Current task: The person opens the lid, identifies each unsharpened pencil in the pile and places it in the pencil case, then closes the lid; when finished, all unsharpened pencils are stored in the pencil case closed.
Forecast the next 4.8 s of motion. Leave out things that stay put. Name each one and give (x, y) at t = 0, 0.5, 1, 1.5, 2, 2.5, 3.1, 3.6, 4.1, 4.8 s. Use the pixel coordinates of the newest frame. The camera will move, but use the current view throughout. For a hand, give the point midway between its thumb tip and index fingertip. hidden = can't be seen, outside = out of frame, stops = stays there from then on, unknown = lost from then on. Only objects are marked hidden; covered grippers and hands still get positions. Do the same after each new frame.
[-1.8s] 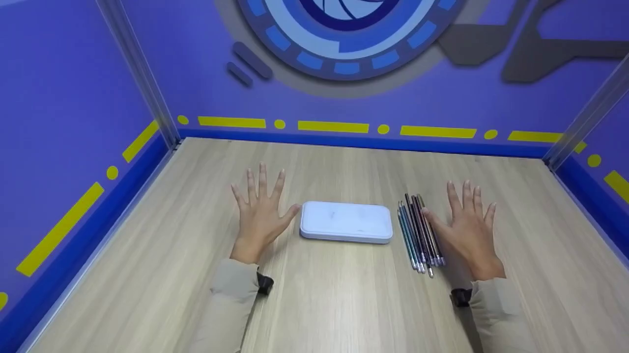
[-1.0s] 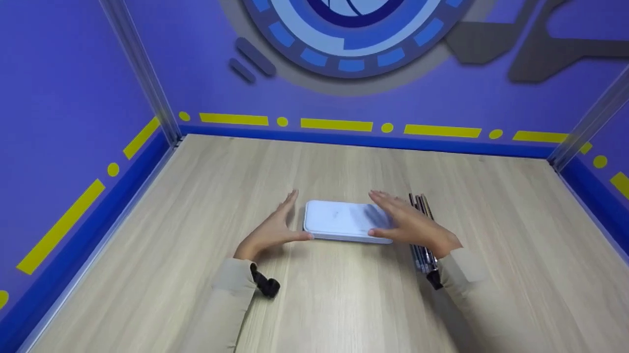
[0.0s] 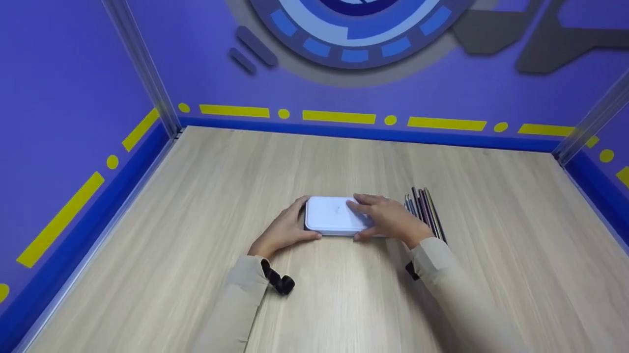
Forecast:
pale blue pencil case: (350, 216) (350, 218) (351, 217) (352, 212) (353, 210) (353, 205) stops
right hand: (354, 224) (355, 223) (360, 212) (379, 195) (386, 186) (404, 165) (400, 162) (395, 171) (398, 168) (414, 189)

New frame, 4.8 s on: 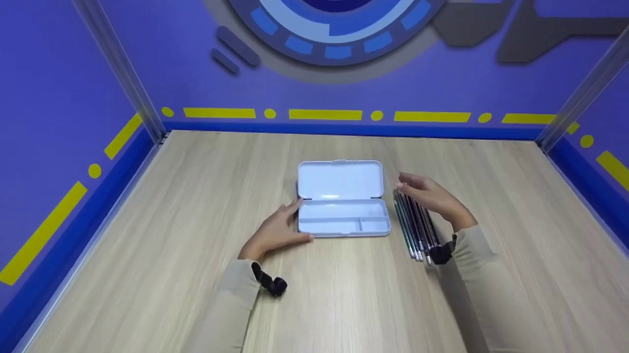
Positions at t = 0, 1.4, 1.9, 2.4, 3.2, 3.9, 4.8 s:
dark purple striped pencil: hidden (431, 217) (432, 215) (428, 206) (383, 189) (350, 197) (342, 212)
right hand: (403, 183) (433, 219) (433, 218) (429, 210) (395, 197) (360, 202) (358, 204)

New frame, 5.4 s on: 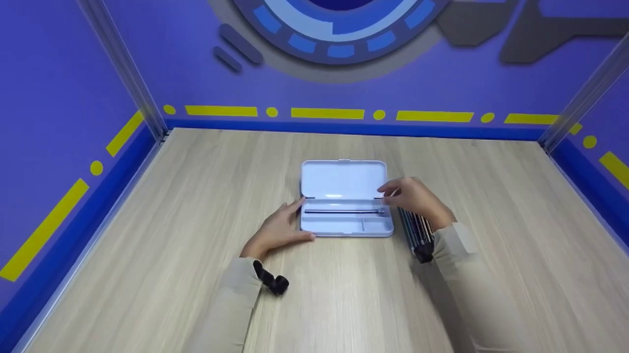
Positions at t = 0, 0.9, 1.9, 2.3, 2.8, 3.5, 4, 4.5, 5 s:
gold striped pencil: (427, 216) (427, 216) (431, 213) (433, 212) (429, 203) (402, 184) (372, 189) (353, 197) (346, 202)
right hand: (384, 201) (421, 204) (431, 216) (433, 215) (434, 208) (411, 193) (383, 196) (364, 204) (358, 206)

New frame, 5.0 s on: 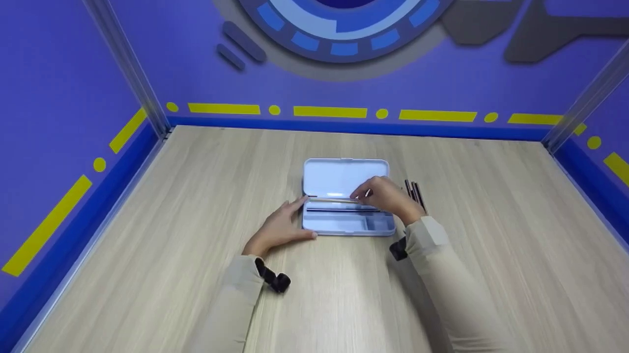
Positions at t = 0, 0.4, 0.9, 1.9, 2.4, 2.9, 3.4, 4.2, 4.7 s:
black pencil: (427, 217) (427, 217) (427, 217) (427, 217) (427, 217) (427, 217) (430, 216) (429, 209) (419, 194)
right hand: (360, 204) (362, 204) (372, 204) (381, 203) (407, 203) (424, 209) (432, 217) (431, 211) (422, 198)

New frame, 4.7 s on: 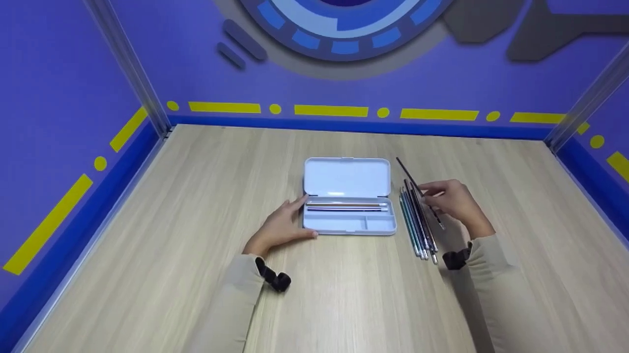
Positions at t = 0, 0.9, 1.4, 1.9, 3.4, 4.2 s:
black pencil: (421, 193) (373, 185) (355, 193) (348, 207) stops
right hand: (423, 197) (379, 192) (361, 199) (358, 201) (409, 200) (424, 212)

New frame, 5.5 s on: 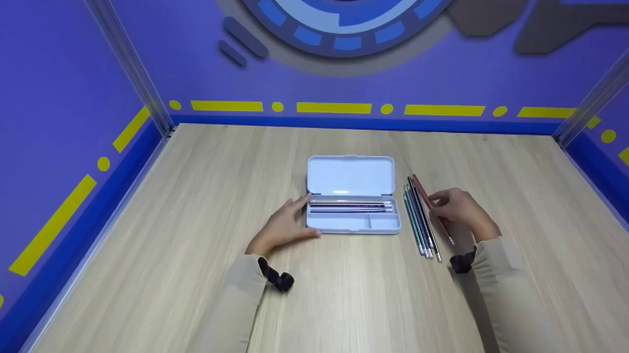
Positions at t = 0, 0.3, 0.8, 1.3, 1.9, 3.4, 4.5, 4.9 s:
red striped pencil: (433, 209) (432, 207) (426, 196) (413, 189) (389, 185) (351, 208) stops
right hand: (432, 210) (433, 207) (427, 198) (414, 192) (393, 190) (360, 201) (396, 199) (410, 200)

